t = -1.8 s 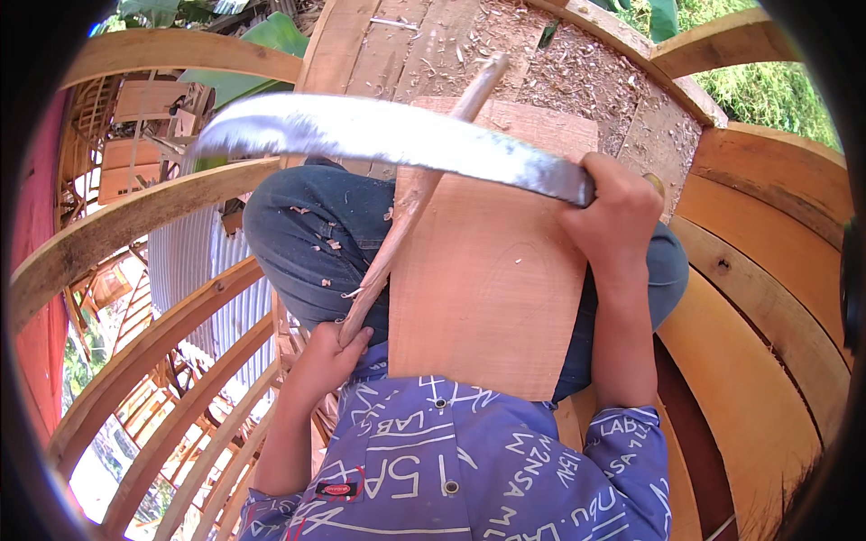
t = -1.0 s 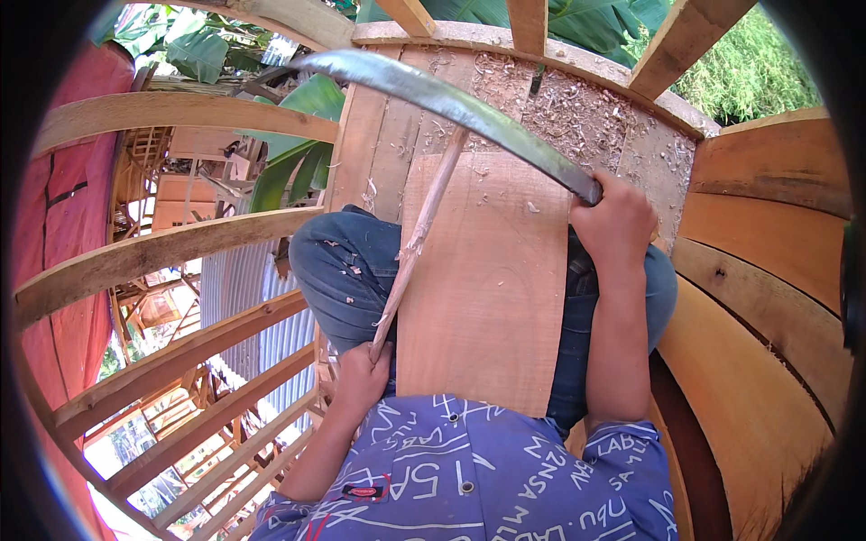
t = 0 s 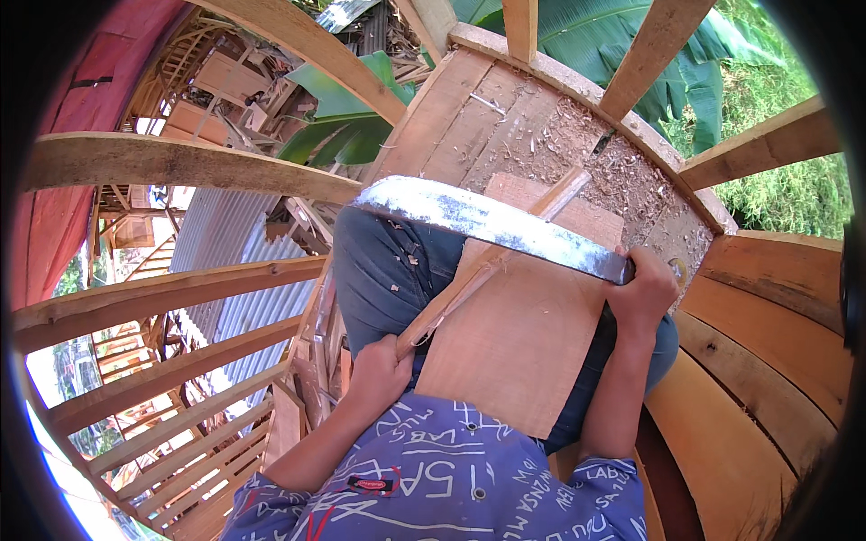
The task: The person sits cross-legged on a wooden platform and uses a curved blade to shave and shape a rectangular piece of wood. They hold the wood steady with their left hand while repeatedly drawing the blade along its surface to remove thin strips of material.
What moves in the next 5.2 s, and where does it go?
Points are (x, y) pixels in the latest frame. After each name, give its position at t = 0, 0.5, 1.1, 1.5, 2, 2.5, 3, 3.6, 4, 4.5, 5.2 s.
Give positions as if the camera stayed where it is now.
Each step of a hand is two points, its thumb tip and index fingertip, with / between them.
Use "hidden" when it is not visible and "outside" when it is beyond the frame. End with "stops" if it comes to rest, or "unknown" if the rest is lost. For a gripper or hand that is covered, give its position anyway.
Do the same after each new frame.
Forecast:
curved steel machete: (511, 229) (473, 231) (489, 251) (488, 236) (499, 235) (520, 217) (574, 176) (505, 235) (588, 156) (493, 249) (471, 259)
whittled wooden stick: (478, 273) (476, 273) (475, 278) (467, 276) (463, 266) (459, 253) (461, 248) (448, 256) (462, 258) (459, 267) (451, 285)
right hand: (623, 254)/(630, 261) (593, 256)/(601, 261) (602, 258)/(608, 261) (605, 263)/(611, 264) (604, 258)/(610, 259) (619, 259)/(621, 257) (634, 256)/(641, 255) (604, 271)/(605, 263) (636, 259)/(646, 261) (589, 281)/(594, 274) (578, 267)/(588, 275)

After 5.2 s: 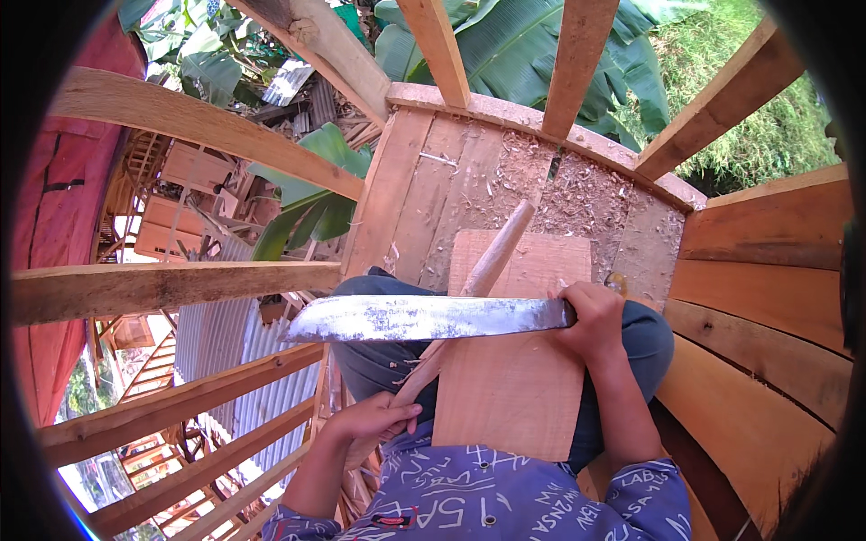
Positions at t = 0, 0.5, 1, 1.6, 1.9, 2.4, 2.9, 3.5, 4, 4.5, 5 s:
curved steel machete: (453, 318) (488, 247) (461, 263) (497, 206) (519, 203) (602, 206) (507, 222) (479, 232) (459, 242) (456, 259) (453, 274)
whittled wooden stick: (442, 344) (456, 325) (454, 323) (445, 324) (438, 319) (428, 306) (418, 303) (419, 306) (417, 314) (417, 311) (421, 318)
right hand: (555, 297)/(567, 302) (581, 287)/(587, 282) (568, 280)/(573, 276) (585, 255)/(590, 254) (591, 248)/(597, 247) (607, 239)/(617, 232) (583, 254)/(586, 242) (564, 255)/(562, 241) (550, 261)/(552, 247) (547, 260)/(547, 244) (549, 276)/(550, 260)

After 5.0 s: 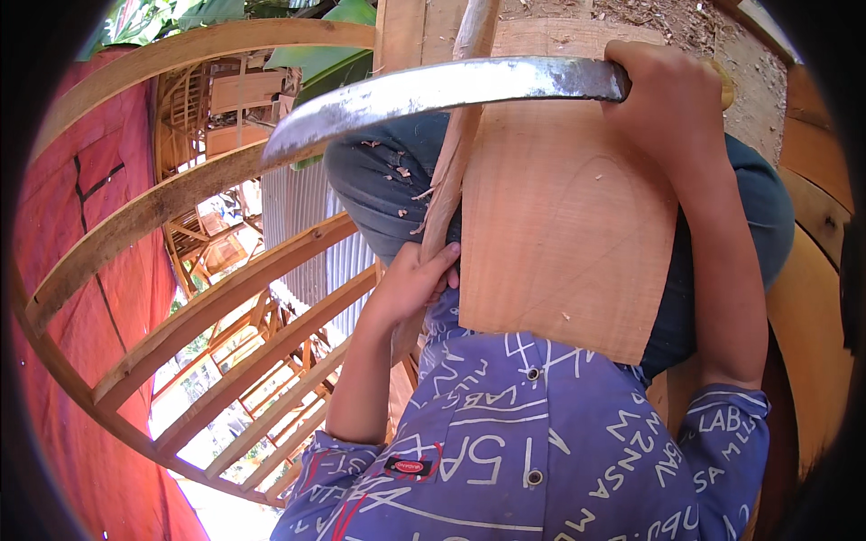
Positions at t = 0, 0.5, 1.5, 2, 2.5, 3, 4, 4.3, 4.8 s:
curved steel machete: (471, 81) (472, 83) (498, 12) (476, 75) (485, 78) (494, 77) (502, 126) (485, 77) (500, 75)
whittled wooden stick: (455, 149) (452, 149) (450, 145) (454, 148) (450, 149) (452, 153) (453, 184) (472, 163) (483, 165)
left hand: (457, 244)/(451, 281) (455, 243)/(448, 281) (453, 241)/(448, 279) (455, 239)/(450, 276) (461, 256)/(447, 282) (477, 282)/(464, 285) (458, 271)/(446, 302) (465, 274)/(459, 310) (471, 283)/(470, 300)
right hand: (614, 77)/(610, 55) (611, 81)/(607, 58) (644, 55)/(645, 52) (614, 71)/(609, 47) (626, 78)/(618, 51) (642, 79)/(638, 71) (644, 102)/(629, 79) (631, 93)/(626, 59) (644, 89)/(636, 48)

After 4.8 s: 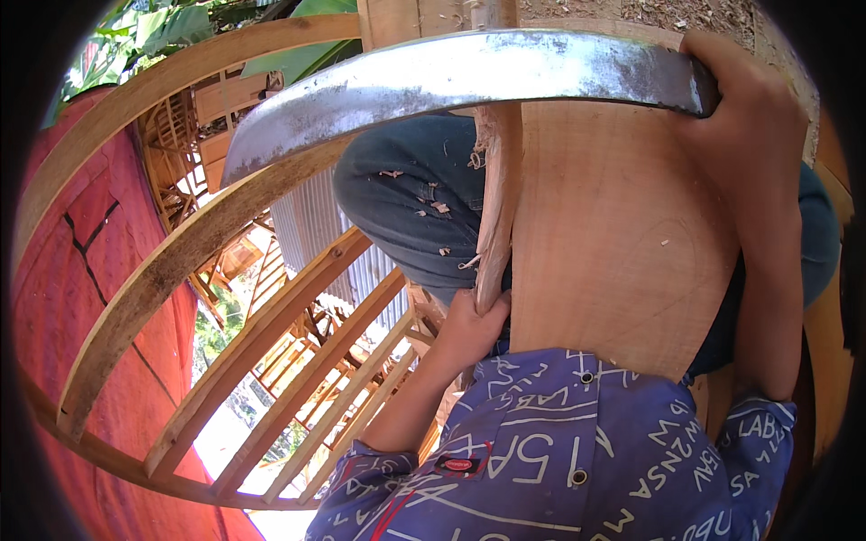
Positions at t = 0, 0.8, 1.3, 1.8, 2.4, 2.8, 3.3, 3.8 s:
curved steel machete: (514, 66) outside (689, 1) (536, 89) outside outside hidden outside
whittled wooden stick: (502, 160) (517, 139) (497, 144) (513, 154) (592, 116) (650, 96) (676, 94) (666, 105)
left hand: (507, 292)/(507, 306) (511, 296)/(509, 296) (507, 294)/(503, 293) (504, 296)/(504, 312) (555, 276)/(548, 291) (590, 262)/(584, 273) (605, 254)/(600, 266) (601, 252)/(593, 265)

